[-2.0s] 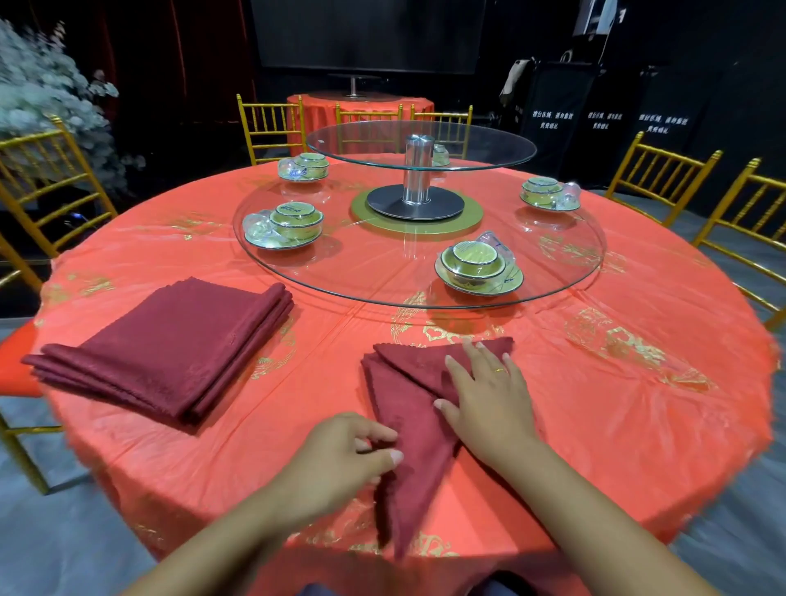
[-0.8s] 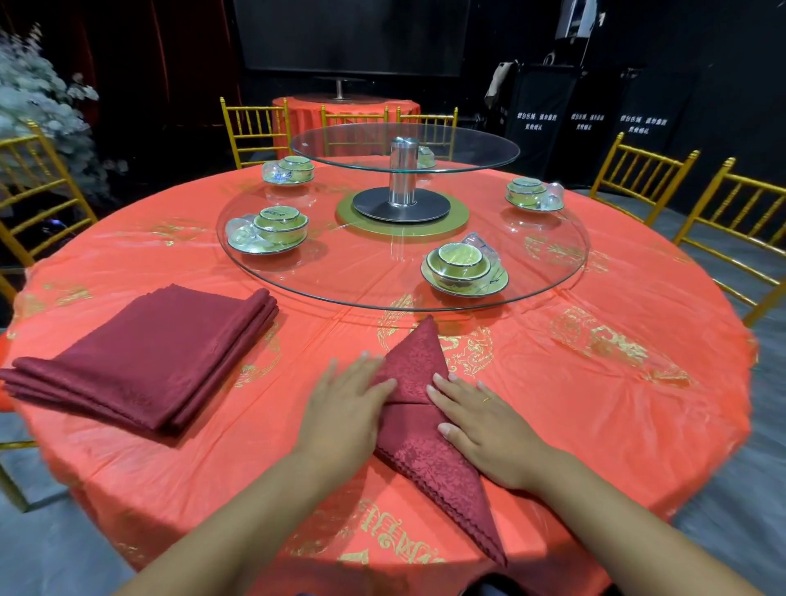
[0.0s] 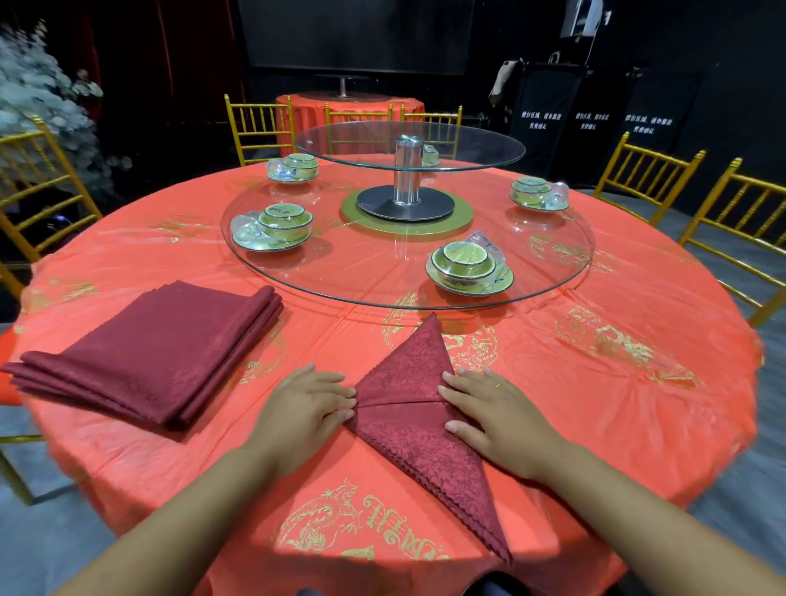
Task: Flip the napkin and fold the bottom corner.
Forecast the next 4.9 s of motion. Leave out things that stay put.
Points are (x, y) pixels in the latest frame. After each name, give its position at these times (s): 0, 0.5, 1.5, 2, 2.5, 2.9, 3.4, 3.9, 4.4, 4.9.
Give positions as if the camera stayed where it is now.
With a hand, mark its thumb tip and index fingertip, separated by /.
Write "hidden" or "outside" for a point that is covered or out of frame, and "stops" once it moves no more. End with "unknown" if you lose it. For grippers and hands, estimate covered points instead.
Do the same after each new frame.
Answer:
burgundy cloth napkin: (414, 420) (416, 417) (417, 387) (428, 380) (428, 384) (428, 385) (430, 395) (423, 390) (423, 374) (423, 384)
left hand: (350, 410)/(354, 406) (350, 417)/(351, 418) (359, 390)/(361, 376) (431, 433)/(424, 376) (432, 443)/(427, 381) (432, 427)/(426, 384) (426, 360)/(432, 337) (386, 402)/(400, 370) stops
right hand: (445, 419)/(434, 383) (465, 416)/(450, 405) (449, 393)/(456, 364) (449, 394)/(443, 357) (431, 375)/(429, 340) (436, 366)/(444, 328) (437, 371)/(444, 332) (437, 370)/(444, 334) (402, 446)/(399, 411) (454, 444)/(443, 425)

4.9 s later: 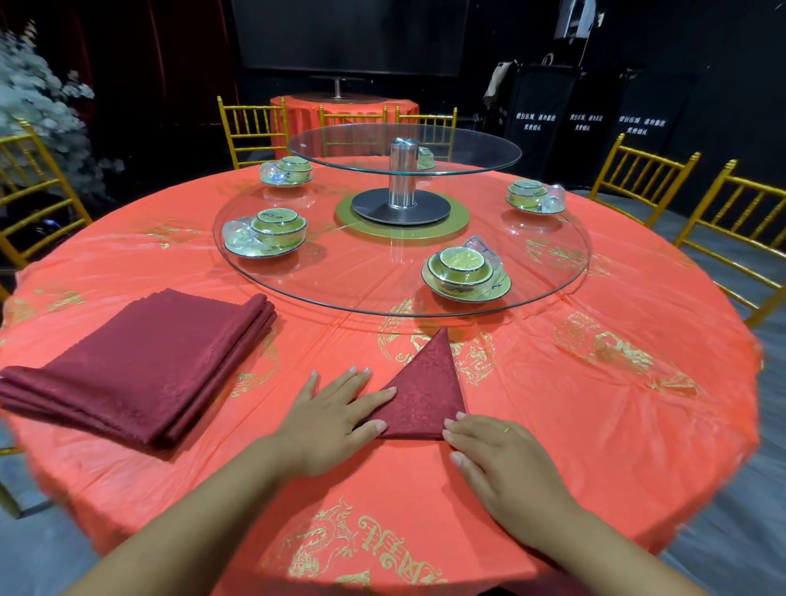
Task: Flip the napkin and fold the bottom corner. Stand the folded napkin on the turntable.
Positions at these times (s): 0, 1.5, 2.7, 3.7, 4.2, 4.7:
burgundy cloth napkin: (420, 396) (428, 409) (422, 409) (426, 404) (437, 409) (436, 409)
left hand: (383, 418)/(394, 385) (415, 410)/(394, 412) (393, 408)/(387, 400) (359, 418)/(355, 407) (426, 402)/(417, 397) (418, 398)/(408, 397)
right hand: (453, 460)/(441, 439) (426, 392)/(426, 374) (435, 374)/(435, 380) (444, 367)/(442, 367) (439, 380)/(437, 368) (452, 394)/(457, 397)

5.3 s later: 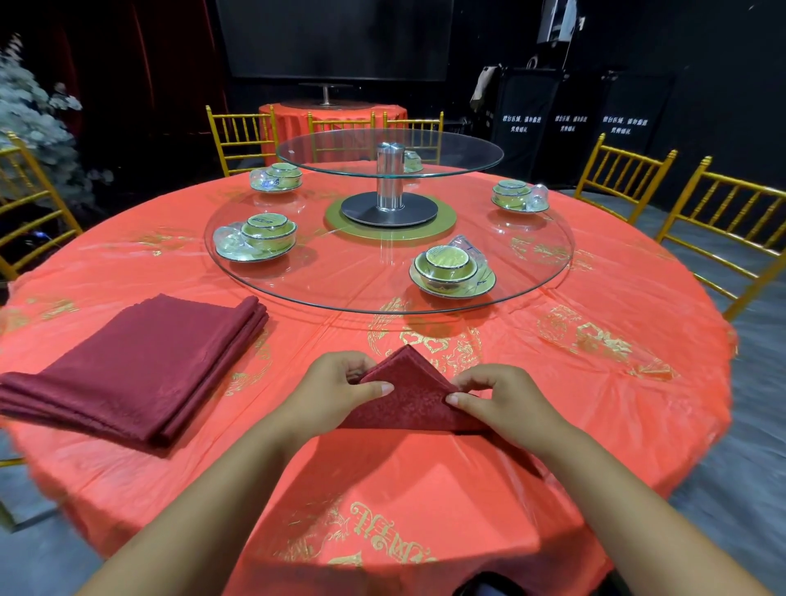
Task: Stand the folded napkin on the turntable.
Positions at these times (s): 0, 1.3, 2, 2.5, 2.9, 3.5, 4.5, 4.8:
burgundy cloth napkin: (411, 396) (405, 345) (410, 327) (392, 323) (390, 320) (433, 258) (425, 239) (422, 237)
left hand: (389, 388)/(378, 389) (383, 340)/(379, 336) (398, 334)/(393, 332) (345, 310)/(332, 291) (350, 313)/(343, 298) (346, 313)/(349, 303) (372, 333)/(376, 313) (371, 329)/(374, 310)
right hand: (449, 401)/(446, 398) (474, 372)/(467, 366) (432, 347)/(443, 318) (422, 328)/(423, 328) (427, 335)/(426, 334) (459, 290)/(468, 295) (434, 255)/(442, 261) (424, 257)/(448, 244)

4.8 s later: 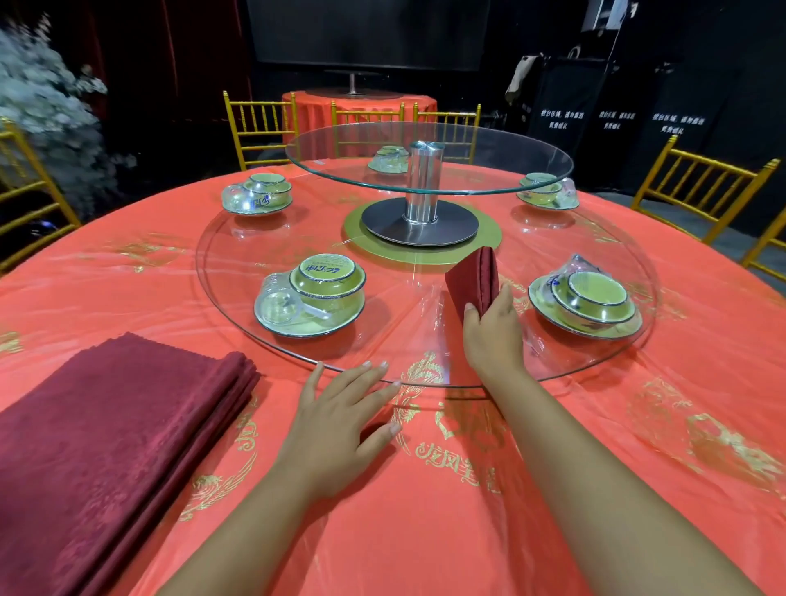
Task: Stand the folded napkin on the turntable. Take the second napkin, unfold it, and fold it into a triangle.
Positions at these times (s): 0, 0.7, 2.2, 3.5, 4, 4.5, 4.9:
burgundy cloth napkin: (474, 283) (469, 290) (486, 301) stops
burgundy cloth napkin: (104, 442) (104, 442) (232, 495) (402, 531) (427, 537) (453, 552) (451, 561)
left hand: (397, 421)/(402, 381) (394, 420)/(399, 384) (371, 491)/(361, 480) outside/(288, 501) (400, 592)/(376, 496) outside/(365, 524) outside/(400, 502)
right hand: (472, 303)/(503, 285) (456, 331)/(506, 293) (449, 491)/(448, 486) (498, 521)/(521, 588) (539, 559)/(530, 490) (597, 569)/(623, 531) (513, 556)/(521, 473)

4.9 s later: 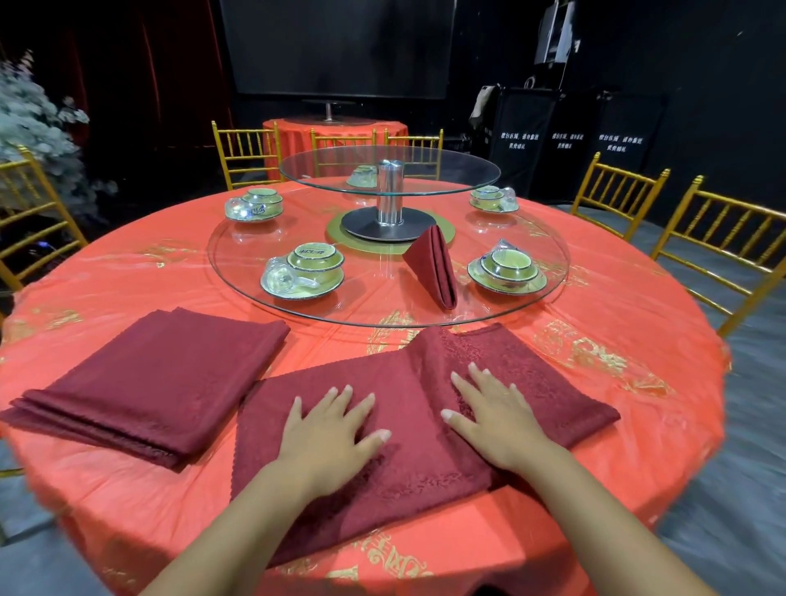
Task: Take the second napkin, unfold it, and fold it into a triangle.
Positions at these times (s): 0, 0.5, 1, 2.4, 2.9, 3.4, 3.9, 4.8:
burgundy cloth napkin: (408, 424) (408, 435) (415, 441) (393, 410) (400, 408) (389, 396) (365, 388) (371, 378)
left hand: (386, 429)/(373, 388) (358, 366)/(354, 354) (368, 372)/(363, 369) (375, 367)/(367, 365) (374, 385)/(349, 366) (382, 410)/(369, 369) (419, 420)/(402, 377) (392, 416)/(389, 370)
right hand: (443, 408)/(452, 368) (422, 389)/(422, 356) (401, 368)/(394, 337) (478, 386)/(487, 382) (533, 396)/(537, 396) (513, 386)/(515, 360) (559, 379)/(563, 346) (605, 320)/(594, 315)

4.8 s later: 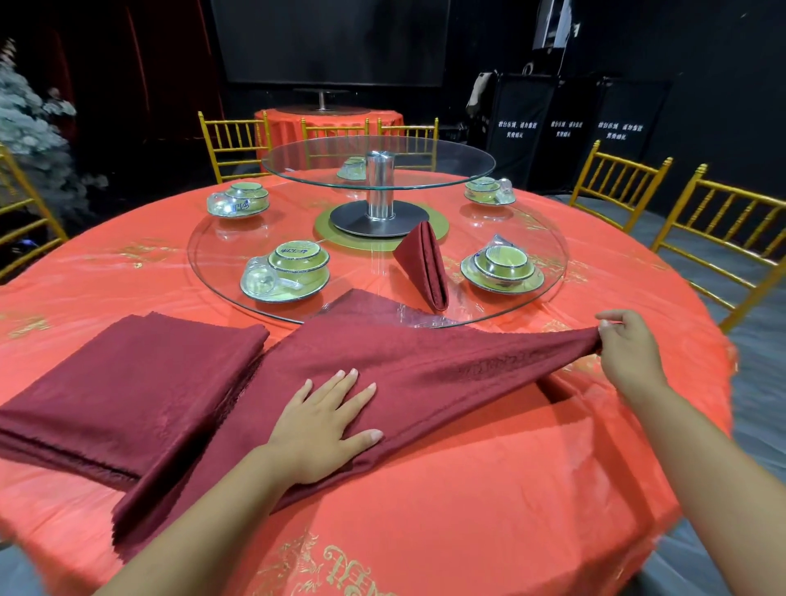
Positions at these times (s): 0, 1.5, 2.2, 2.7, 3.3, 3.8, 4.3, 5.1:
burgundy cloth napkin: (356, 387) (382, 391) (378, 415) (384, 394) (374, 389) stops
left hand: (376, 430)/(374, 379) (400, 443)/(402, 386) (467, 483)/(462, 424) (419, 402)/(408, 358) (416, 432)/(404, 390) (419, 437)/(406, 386) stops
right hand: (605, 323)/(593, 316) (504, 380)/(498, 366) (477, 392)/(483, 362) (452, 395)/(456, 364) (454, 392)/(461, 358) (447, 392)/(457, 355) (455, 425)/(459, 380) (435, 412)/(445, 366)

